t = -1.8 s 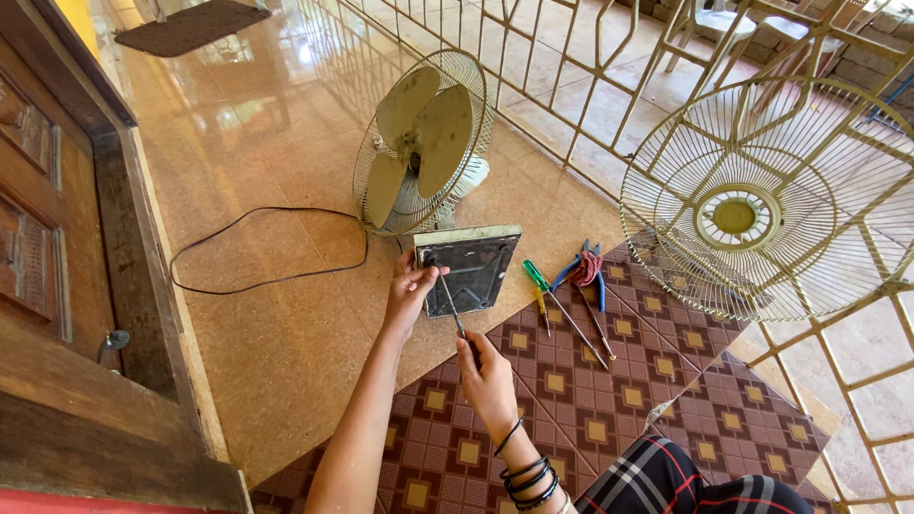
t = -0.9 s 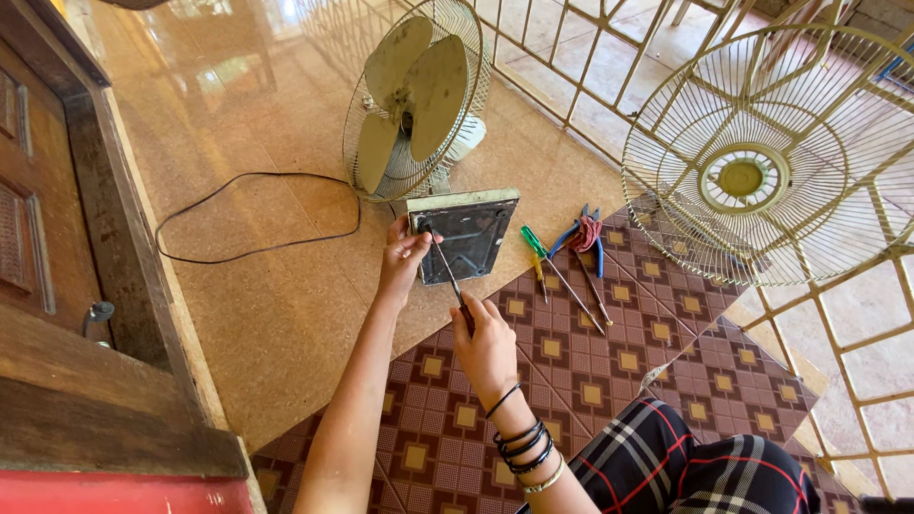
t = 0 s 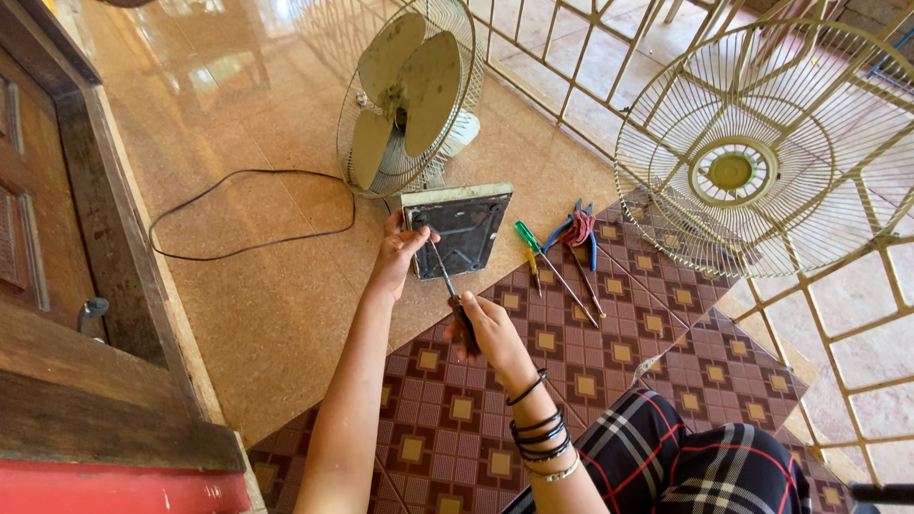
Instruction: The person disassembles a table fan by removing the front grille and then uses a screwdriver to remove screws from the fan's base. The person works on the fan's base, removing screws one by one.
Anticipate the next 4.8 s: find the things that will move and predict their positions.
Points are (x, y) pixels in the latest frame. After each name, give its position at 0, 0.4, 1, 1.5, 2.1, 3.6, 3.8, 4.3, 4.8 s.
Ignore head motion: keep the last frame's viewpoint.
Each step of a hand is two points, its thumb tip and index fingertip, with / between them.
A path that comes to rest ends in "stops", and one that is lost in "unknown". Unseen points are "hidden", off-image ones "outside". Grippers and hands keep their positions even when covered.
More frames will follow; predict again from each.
left hand: (427, 229)/(430, 221) (432, 236)/(430, 245) (431, 232)/(439, 235) (431, 230)/(439, 231) (433, 229)/(440, 235) (437, 235)/(443, 235) (431, 237)/(439, 227) (435, 237)/(444, 236) (441, 242)/(441, 247)
right hand: (462, 295)/(447, 306) (454, 300)/(435, 310) (442, 308)/(441, 315) (455, 304)/(435, 299) (460, 297)/(440, 296) (458, 292)/(438, 287) (460, 303)/(438, 292) (465, 297)/(440, 295) (476, 284)/(450, 290)

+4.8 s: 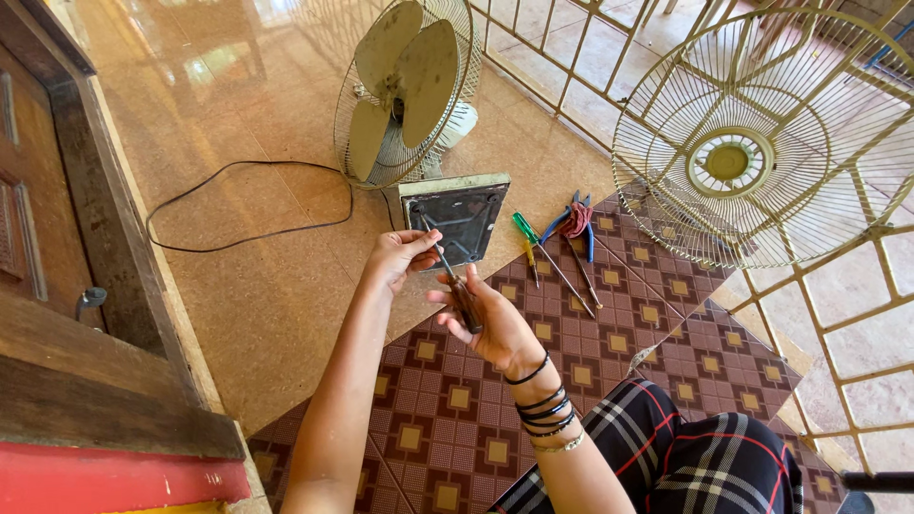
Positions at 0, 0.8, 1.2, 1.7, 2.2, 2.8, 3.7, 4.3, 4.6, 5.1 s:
brown-handled screwdriver: (453, 277) (437, 282) (431, 287) (428, 289) (422, 292) (423, 294) (428, 286) (442, 287) stops
left hand: (435, 233)/(436, 239) (431, 241)/(439, 229) (427, 246)/(430, 231) (430, 244)/(428, 232) (424, 247)/(429, 236) (428, 253)/(433, 248) (429, 247)/(435, 239) (430, 243)/(437, 240) (434, 241)/(441, 243) (436, 236)/(442, 240)
right hand: (469, 275)/(444, 281) (454, 283)/(436, 278) (437, 292)/(434, 287) (439, 291)/(427, 288) (434, 298)/(414, 291) (420, 294)/(412, 292) (443, 286)/(422, 296) (443, 295)/(432, 294) (450, 292)/(434, 292) (454, 286)/(435, 288)

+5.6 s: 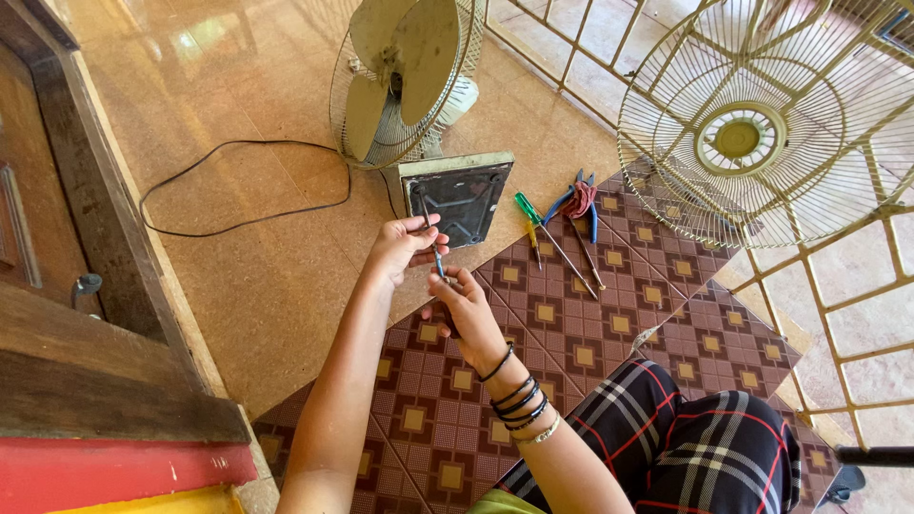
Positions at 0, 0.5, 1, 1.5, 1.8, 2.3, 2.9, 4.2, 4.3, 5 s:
right hand: (438, 274)/(433, 274) (434, 281)/(427, 269) (437, 282)/(431, 275) (436, 276)/(423, 271) (443, 274)/(422, 270) (440, 283)/(427, 272) (443, 277)/(430, 272) (450, 275)/(436, 271) (458, 276)/(439, 271) (457, 282)/(436, 279)

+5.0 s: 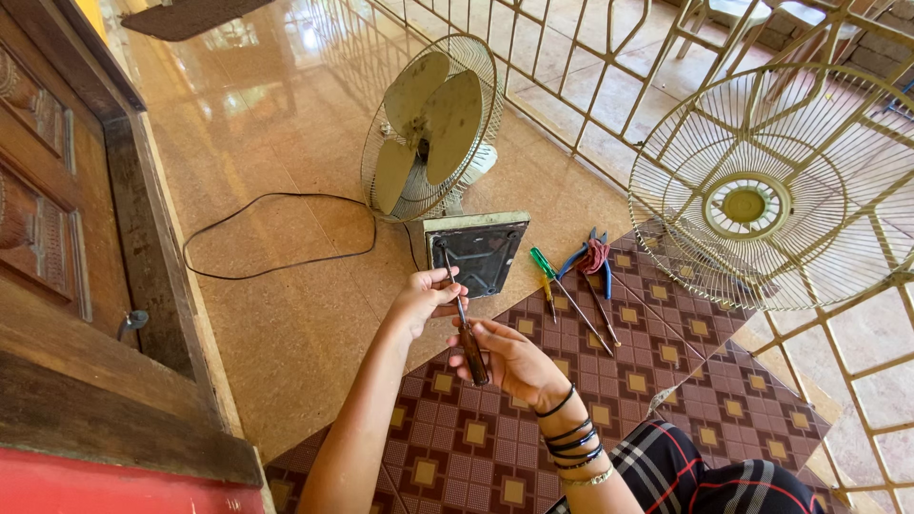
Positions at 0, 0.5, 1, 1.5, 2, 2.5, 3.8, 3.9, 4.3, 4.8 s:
brown-handled screwdriver: (463, 321) (469, 318) (473, 318) (489, 319) (502, 337) stops
left hand: (460, 286)/(458, 268) (461, 283)/(462, 273) (466, 284)/(466, 274) (449, 254)/(433, 253) (444, 246)/(433, 255) (446, 242)/(448, 250) (439, 242)/(447, 243) (436, 244)/(443, 245) (448, 245)/(450, 252) (437, 247)/(453, 249)
right hand: (478, 327)/(458, 323) (483, 320)/(465, 318) (458, 335)/(466, 314) (489, 349)/(497, 333) (507, 354)/(510, 341) stops

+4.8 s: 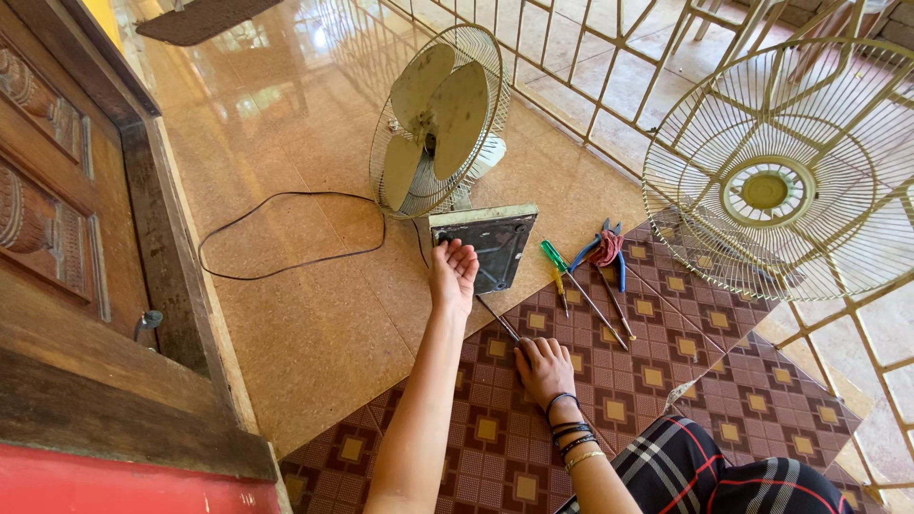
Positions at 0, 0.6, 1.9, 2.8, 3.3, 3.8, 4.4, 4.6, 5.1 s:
brown-handled screwdriver: (513, 333) (513, 333) (513, 333) (513, 333) (513, 333) (513, 333) (528, 342) (527, 340) (536, 327)
small metal screw: (444, 240) (444, 237) (451, 237) (476, 273) (538, 312) (537, 307) hidden hidden hidden
left hand: (444, 241)/(461, 243) (444, 239)/(454, 242) (465, 306)/(439, 281) (457, 295)/(436, 276) (487, 318)/(481, 305) (487, 319)/(481, 315) (471, 283)/(450, 281) (467, 247)/(449, 241) (460, 248)/(449, 244)
right hand: (517, 351)/(522, 342) (517, 349)/(521, 340) (451, 238)/(461, 250) (478, 279)/(489, 280) (543, 312)/(546, 308) (538, 317)/(548, 310) (522, 355)/(535, 346) (525, 354)/(533, 336) (543, 322)/(519, 314)

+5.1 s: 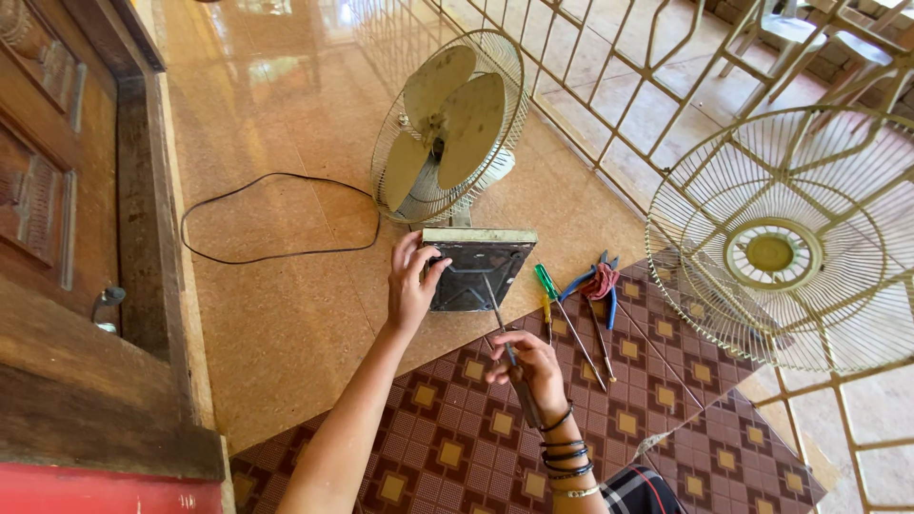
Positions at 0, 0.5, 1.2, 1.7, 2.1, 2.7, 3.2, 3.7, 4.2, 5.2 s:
brown-handled screwdriver: (511, 360) (510, 343) (521, 254) (510, 255) (511, 217) (538, 254) (537, 332) (537, 344) stops
small black rubber foot: (436, 256) (436, 256) (431, 251) (431, 252) (434, 255) (440, 267) (465, 336) stops
left hand: (446, 260)/(435, 254) (443, 258)/(433, 251) (442, 258)/(432, 251) (446, 258)/(430, 253) (447, 260)/(432, 256) (445, 273)/(435, 272) (460, 346)/(461, 343) (443, 321)/(435, 318) (449, 257)/(430, 253) (437, 261)/(431, 275)
right hand: (521, 350)/(497, 338) (501, 321)/(501, 307) (497, 247)/(491, 248) (484, 252)/(484, 254) (490, 218)/(485, 230) (524, 254)/(512, 258) (525, 326)/(516, 328) (522, 338)/(515, 341) (511, 342)/(514, 342) (505, 341)/(510, 343)

